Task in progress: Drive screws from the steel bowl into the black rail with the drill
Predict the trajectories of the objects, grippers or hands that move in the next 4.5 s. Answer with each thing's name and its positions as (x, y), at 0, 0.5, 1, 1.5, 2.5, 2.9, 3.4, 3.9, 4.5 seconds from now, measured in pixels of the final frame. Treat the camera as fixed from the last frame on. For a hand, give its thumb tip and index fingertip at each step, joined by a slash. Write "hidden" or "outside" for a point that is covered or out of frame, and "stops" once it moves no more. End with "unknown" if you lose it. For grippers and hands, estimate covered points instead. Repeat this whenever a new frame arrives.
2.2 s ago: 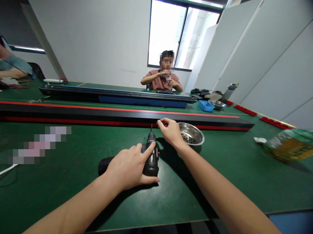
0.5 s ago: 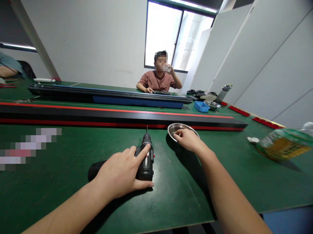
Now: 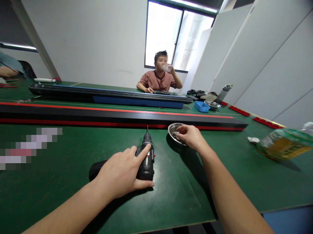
left hand: (152, 182)/(151, 145) (151, 185)/(150, 147) (150, 186)/(151, 147) (150, 186)/(151, 147) (150, 190)/(151, 149) (150, 191)/(151, 149) (150, 190)/(151, 149) (154, 182)/(151, 145) (154, 179)/(151, 143)
right hand: (178, 136)/(176, 132) (179, 133)/(177, 132) (177, 133)/(176, 133) (176, 129)/(175, 129) (148, 125)/(149, 125) (148, 125)/(148, 126) (152, 121)/(148, 126) stops

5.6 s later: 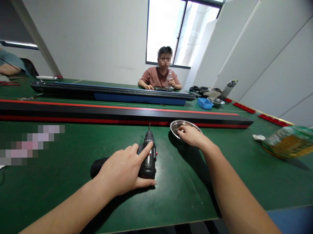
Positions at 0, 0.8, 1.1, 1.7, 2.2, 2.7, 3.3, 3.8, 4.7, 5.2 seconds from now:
small dark screw: hidden hidden hidden hidden (171, 122) (161, 122) (152, 123) (151, 124) (151, 125) hidden
left hand: (154, 181)/(153, 143) (154, 182)/(153, 144) (154, 182)/(153, 143) (154, 183)/(153, 144) (154, 185)/(154, 145) (154, 188)/(154, 146) stops
right hand: (178, 131)/(176, 133) (180, 131)/(179, 129) (181, 129)/(179, 129) (178, 128)/(179, 127) (172, 122)/(171, 123) (156, 123)/(151, 120) (153, 123)/(151, 122) (152, 121)/(151, 121) (154, 116)/(149, 124) (155, 116)/(151, 122)

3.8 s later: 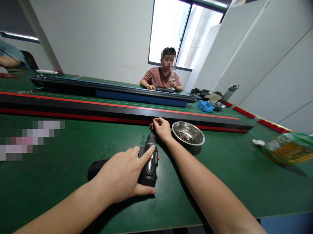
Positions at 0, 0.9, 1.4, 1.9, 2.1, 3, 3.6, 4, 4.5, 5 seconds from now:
right hand: (153, 121)/(152, 121) (155, 116)/(150, 124) (156, 116)/(151, 122) stops

